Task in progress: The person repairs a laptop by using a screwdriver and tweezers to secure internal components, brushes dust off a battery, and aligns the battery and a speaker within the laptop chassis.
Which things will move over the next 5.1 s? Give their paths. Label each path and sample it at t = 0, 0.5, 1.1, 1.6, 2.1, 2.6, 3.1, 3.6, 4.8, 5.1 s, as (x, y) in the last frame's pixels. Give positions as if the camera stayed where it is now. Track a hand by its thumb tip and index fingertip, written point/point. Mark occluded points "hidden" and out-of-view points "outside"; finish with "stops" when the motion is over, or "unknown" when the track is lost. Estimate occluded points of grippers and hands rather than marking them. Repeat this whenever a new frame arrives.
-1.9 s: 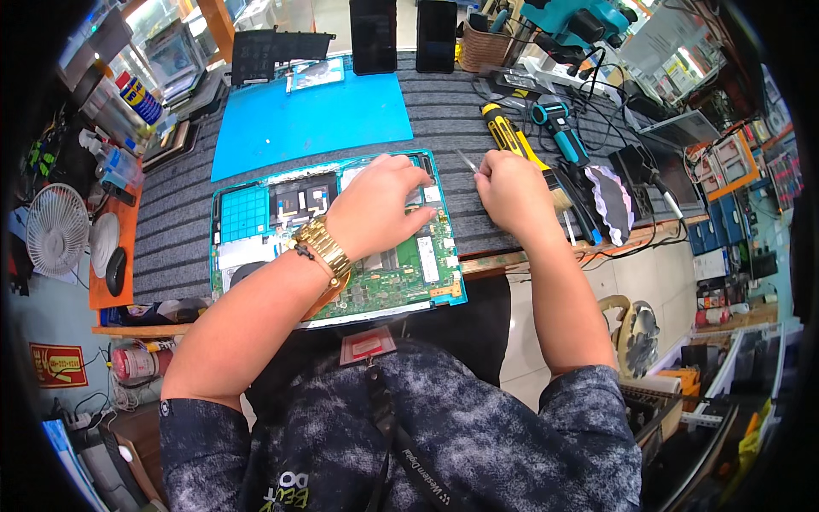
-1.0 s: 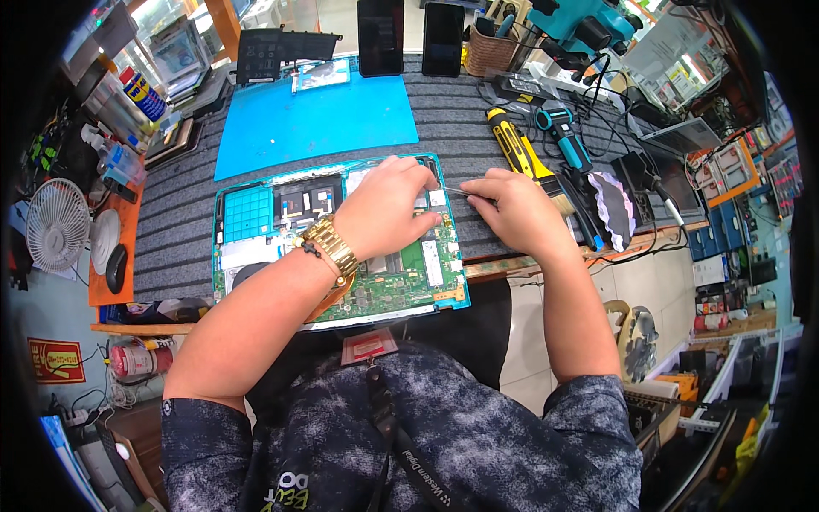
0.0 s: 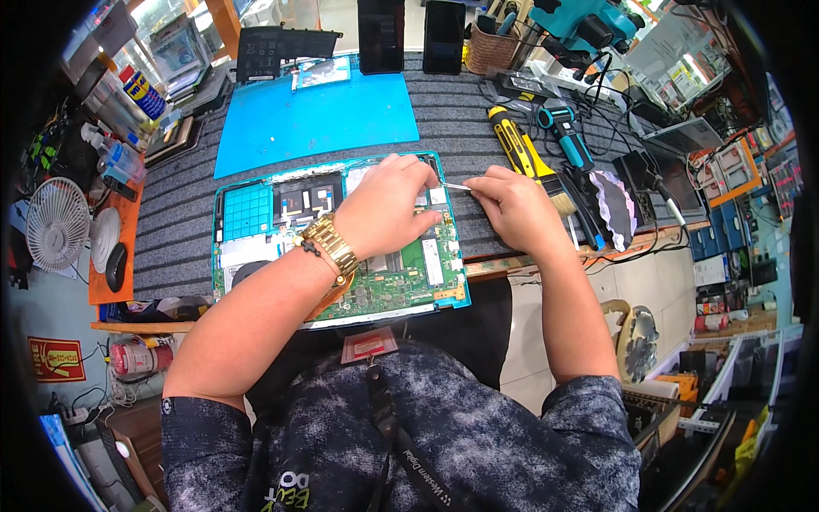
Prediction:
metal tweezers: (468, 188) (471, 187) (473, 189) (483, 179) stops
yellow and black electric screwdriver: (513, 141) (513, 141) (513, 141) (508, 132) (543, 76) (470, 45) (480, 47) (575, 88) (575, 97) (578, 99)
left hand: (437, 216)/(431, 189) (436, 218)/(436, 190) (431, 227)/(439, 204) (430, 226)/(439, 204) (434, 230)/(440, 207) (433, 230)/(440, 208) (432, 225)/(440, 210) (433, 152)/(425, 138) (440, 154)/(439, 142) (441, 155)/(439, 143)
right hand: (482, 194)/(474, 188) (483, 192)/(476, 186) (484, 196)/(478, 186) (491, 160)/(503, 143) (523, 81)/(545, 82) (447, 38)/(465, 46) (461, 37)/(473, 48) (579, 55)/(575, 68) (576, 68)/(579, 75) (580, 68)/(583, 76)

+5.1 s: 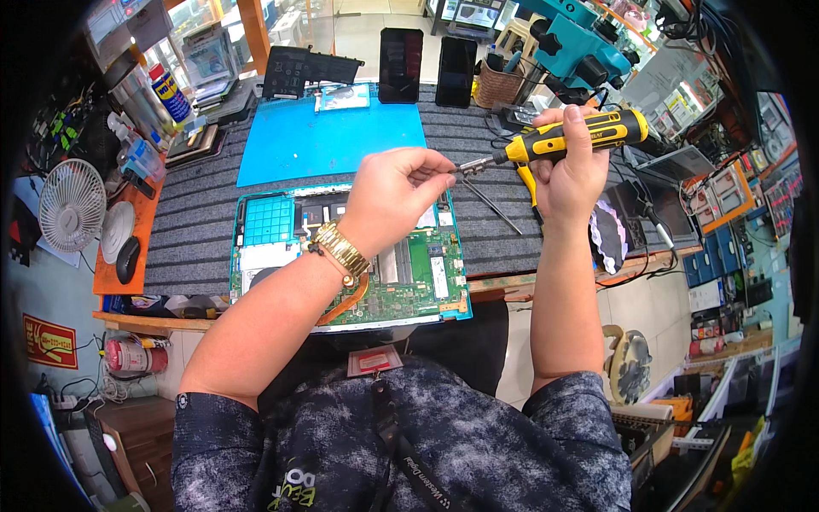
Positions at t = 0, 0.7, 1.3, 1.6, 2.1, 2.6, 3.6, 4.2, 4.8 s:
yellow and black electric screwdriver: (571, 136) (573, 136) (575, 138) (574, 139) (551, 136) (501, 146) (482, 143) (534, 129) (508, 167)
left hand: (452, 181)/(451, 171) (446, 178)/(448, 167) (449, 165)/(452, 167) (448, 162)/(453, 169) (435, 231)/(447, 215) (423, 241)/(444, 227) (425, 239)/(444, 227) (420, 241)/(443, 229) (420, 231)/(432, 220)
right hand: (574, 109)/(577, 115) (575, 110)/(579, 114) (577, 110)/(581, 117) (577, 109)/(580, 117) (518, 121)/(542, 112) (467, 146)/(486, 132) (445, 150)/(465, 134) (515, 113)/(524, 123) (493, 194)/(509, 183)

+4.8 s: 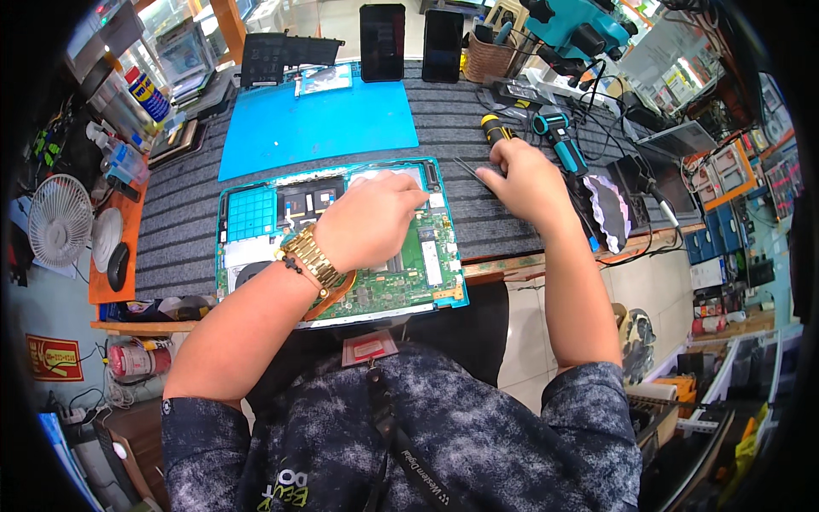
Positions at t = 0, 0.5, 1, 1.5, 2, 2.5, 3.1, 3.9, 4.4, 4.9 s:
metal tweezers: (473, 173) (481, 157) (474, 107) (476, 114) (490, 138) (496, 157) (495, 157) (472, 191) stops
yellow and black electric screwdriver: (503, 142) (493, 139) (493, 139) (493, 139) (493, 139) (493, 139) (493, 139) (505, 142) (510, 104) (498, 111)
left hand: (410, 214)/(423, 202) (418, 234)/(427, 198) (412, 239)/(432, 186) (409, 228)/(432, 186) (421, 199)/(422, 185) (423, 191)/(418, 187) (431, 198)/(421, 186) (425, 222)/(434, 198) (440, 251)/(435, 196) (441, 255)/(436, 197)
right hand: (487, 172)/(504, 159) (486, 181)/(496, 182) (498, 170)/(493, 159) (514, 155)/(505, 141) (486, 151)/(474, 143) (472, 174)/(469, 169) (475, 163)/(485, 185) (492, 143)/(518, 145) (484, 86)/(489, 91) (464, 105)/(473, 101)

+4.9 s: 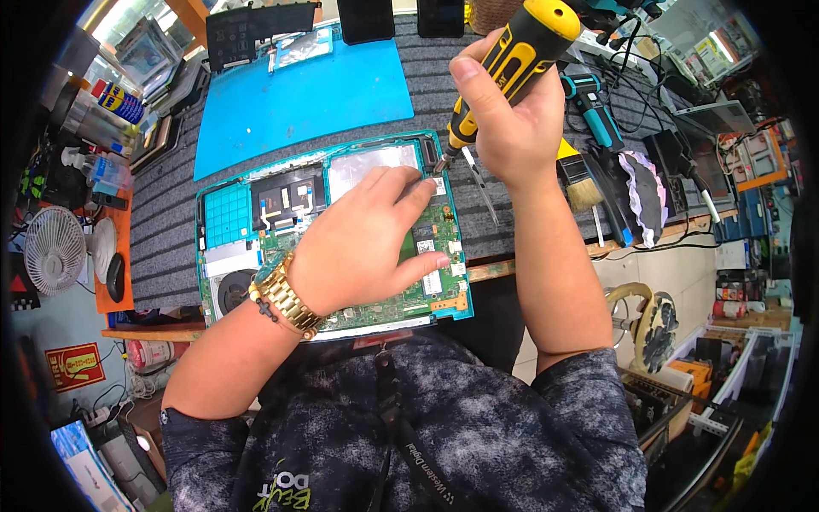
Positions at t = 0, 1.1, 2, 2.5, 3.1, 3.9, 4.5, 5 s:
yellow and black electric screwdriver: (508, 72) (497, 76) (470, 77) (486, 76) (508, 74) (498, 78) (561, 69) (555, 83)
right hand: (458, 65)/(471, 59) (439, 86)/(463, 67) (410, 98)/(436, 67) (425, 90)/(445, 72) (459, 72)/(475, 67) (439, 79)/(456, 70) (544, 39)/(550, 39) (543, 46)/(548, 56)

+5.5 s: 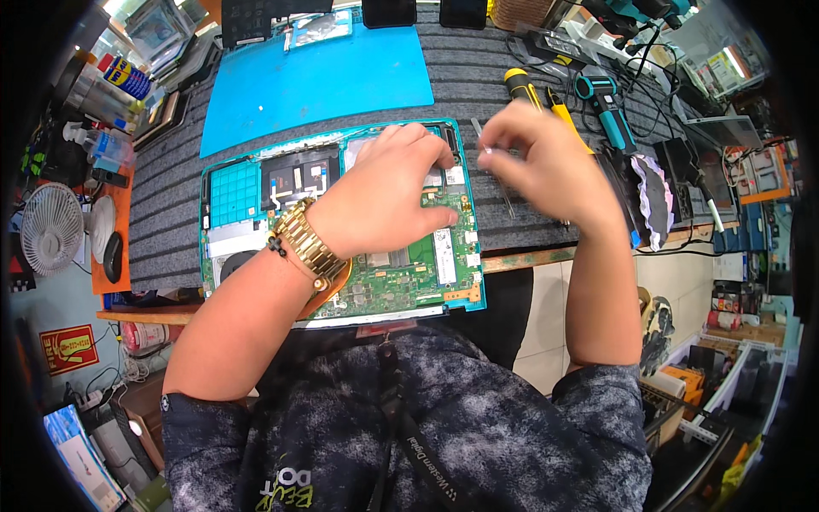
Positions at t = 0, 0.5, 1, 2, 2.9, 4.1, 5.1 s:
yellow and black electric screwdriver: (525, 97) (525, 97) (525, 97) (525, 97) (525, 97) (525, 97) (558, 63)
left hand: (446, 215)/(445, 166) (438, 194)/(443, 163) stops
right hand: (489, 161)/(494, 149) (469, 191)/(470, 168) (471, 192)/(472, 166) (468, 192)/(467, 164) (470, 191)/(472, 167) (473, 182)/(476, 159) (504, 51)/(511, 57)

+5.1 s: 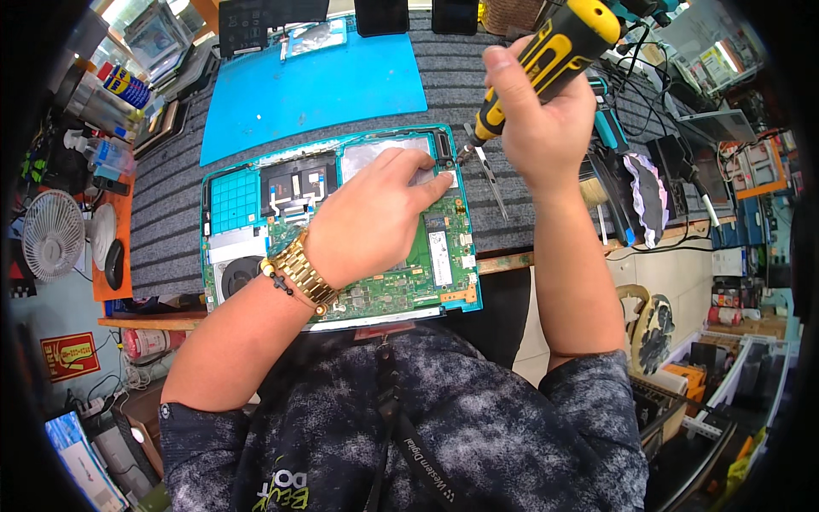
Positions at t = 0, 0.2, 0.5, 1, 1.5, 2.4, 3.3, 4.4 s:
metal tweezers: (489, 173) (489, 173) (489, 173) (489, 173) (489, 173) (502, 165) (515, 139) (509, 140)
yellow and black electric screwdriver: (543, 67) (527, 70) (524, 71) (494, 75) (520, 70) (517, 108) stops
right hand: (491, 57)/(498, 63) (474, 63)/(482, 69) (474, 67)/(481, 73) (433, 84)/(444, 87) (471, 65)/(479, 66) (505, 177)/(516, 172) (475, 139)/(487, 148) (470, 138)/(481, 156)

